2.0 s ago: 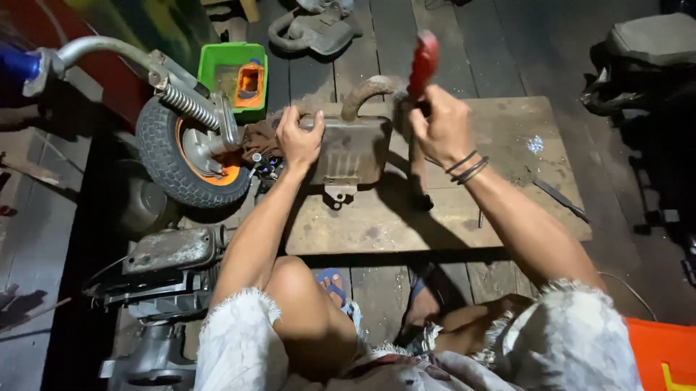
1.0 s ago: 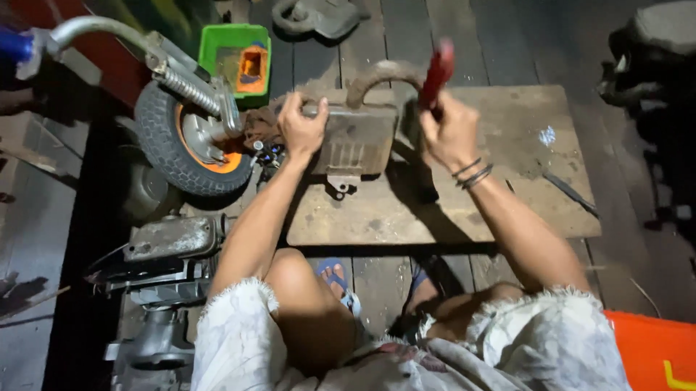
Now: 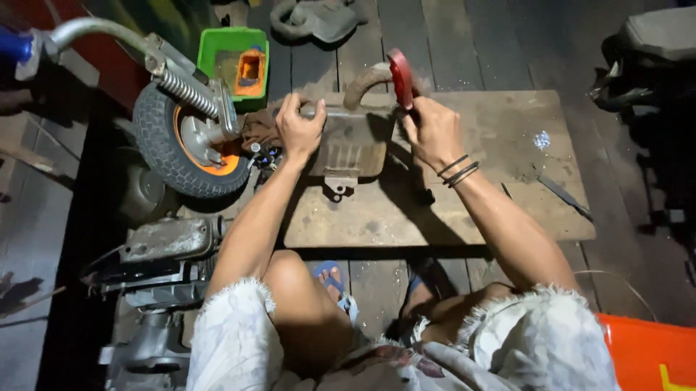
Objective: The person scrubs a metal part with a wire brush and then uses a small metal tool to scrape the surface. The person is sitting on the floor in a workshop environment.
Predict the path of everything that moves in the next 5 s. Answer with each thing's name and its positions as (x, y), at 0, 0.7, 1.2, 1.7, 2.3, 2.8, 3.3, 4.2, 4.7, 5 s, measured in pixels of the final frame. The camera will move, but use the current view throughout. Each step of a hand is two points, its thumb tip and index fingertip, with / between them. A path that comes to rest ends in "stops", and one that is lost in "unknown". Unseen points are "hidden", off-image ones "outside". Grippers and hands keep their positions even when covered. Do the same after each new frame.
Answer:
red-handled wire brush: (407, 103) (413, 114) (414, 97) (403, 98) (410, 98) (402, 106) (410, 119) (414, 105) (412, 127) (413, 126)
right hand: (407, 117)/(411, 113) (409, 129)/(412, 122) (406, 109)/(411, 106) (400, 112)/(403, 108) (403, 112)/(410, 107) (398, 120)/(406, 116) (407, 133)/(413, 131) (406, 116)/(410, 113) (402, 140)/(410, 136) (402, 137)/(412, 134)

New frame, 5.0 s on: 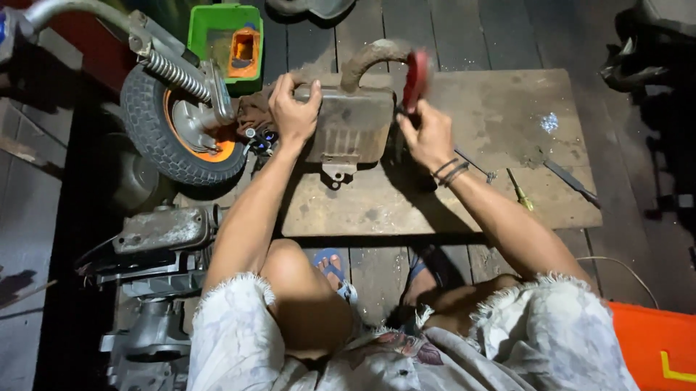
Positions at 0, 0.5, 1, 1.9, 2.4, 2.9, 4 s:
red-handled wire brush: (410, 106) (538, 105) (544, 157) (528, 164) stops
small metal scraping tool: (489, 178) (489, 178) (489, 178) (494, 197) (493, 149) (358, 102) (364, 93)
right hand: (400, 118)/(410, 116) (535, 117)/(543, 111) (540, 156)/(537, 153) (489, 178)/(503, 182) (492, 152)/(494, 156) (387, 101)/(404, 101) (382, 89)/(392, 93)

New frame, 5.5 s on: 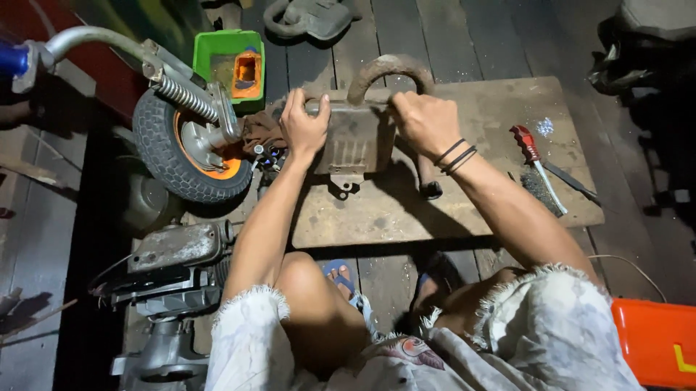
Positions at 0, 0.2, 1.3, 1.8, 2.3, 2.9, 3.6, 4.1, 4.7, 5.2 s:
small metal scraping tool: (383, 105) (399, 107) (378, 103) (395, 103) (389, 100) (396, 102) (381, 101) (402, 105) (373, 105) (391, 102)
right hand: (397, 108)/(405, 109) (408, 109)/(415, 110) (383, 111)/(394, 107) (410, 108)/(411, 104) (401, 104)/(403, 97) (410, 105)/(413, 104) (397, 102)/(397, 102) (418, 106)/(418, 107) (390, 109)/(389, 108) (407, 103)/(406, 100)

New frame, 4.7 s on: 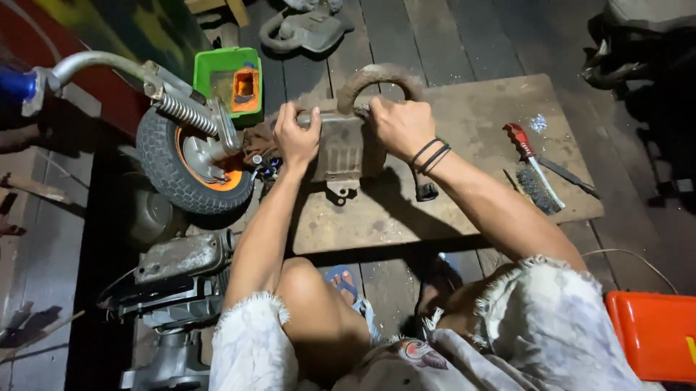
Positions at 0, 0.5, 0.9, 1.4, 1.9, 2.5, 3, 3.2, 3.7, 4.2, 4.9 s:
small metal scraping tool: (365, 112) (383, 109) (384, 108) (388, 109) (372, 112) (379, 112) (382, 109) (369, 111) (383, 112) (395, 109) (376, 111)
right hand: (382, 115)/(381, 114) (399, 108)/(397, 105) (397, 109)/(401, 108) (402, 108)/(402, 108) (387, 111)/(386, 111) (398, 118)/(395, 114) (396, 111)/(399, 110) (378, 118)/(386, 114) (397, 111)/(396, 110) (406, 110)/(405, 105) (391, 118)/(394, 116)

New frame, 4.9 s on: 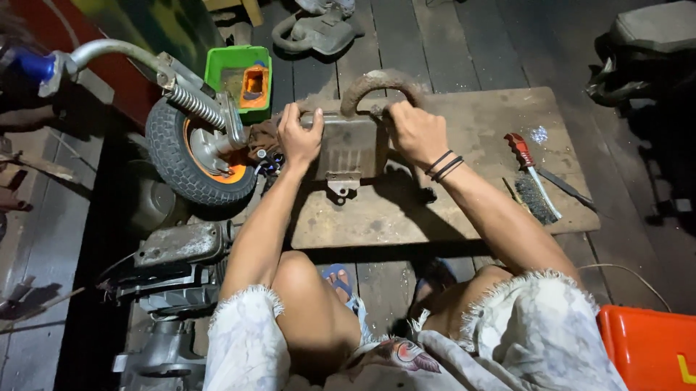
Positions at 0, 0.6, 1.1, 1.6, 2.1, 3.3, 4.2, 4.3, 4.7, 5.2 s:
small metal scraping tool: (381, 113) (379, 119) (378, 114) (387, 112) (388, 107) (392, 115) (403, 115) (401, 115) (393, 116) (371, 111)
right hand: (395, 121)/(398, 118) (391, 135)/(385, 131) (388, 124)/(392, 117) (398, 122)/(393, 113) (393, 117)/(388, 110) (389, 128)/(395, 117) (403, 117)/(417, 135) (401, 118)/(413, 130) (398, 122)/(404, 118) (380, 115)/(389, 106)

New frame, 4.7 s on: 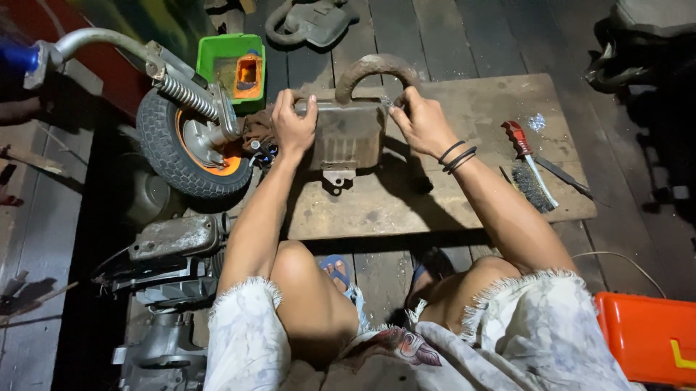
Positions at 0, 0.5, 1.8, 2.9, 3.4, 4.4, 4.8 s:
small metal scraping tool: (389, 103) (367, 98) (354, 103) (362, 99) (380, 97) (366, 98) (362, 104)
right hand: (394, 109)/(400, 105) (375, 101)/(385, 92) (360, 104)/(369, 100) (366, 99)/(375, 99) (390, 100)/(392, 99) (381, 100)/(378, 98) (382, 107)/(377, 103)

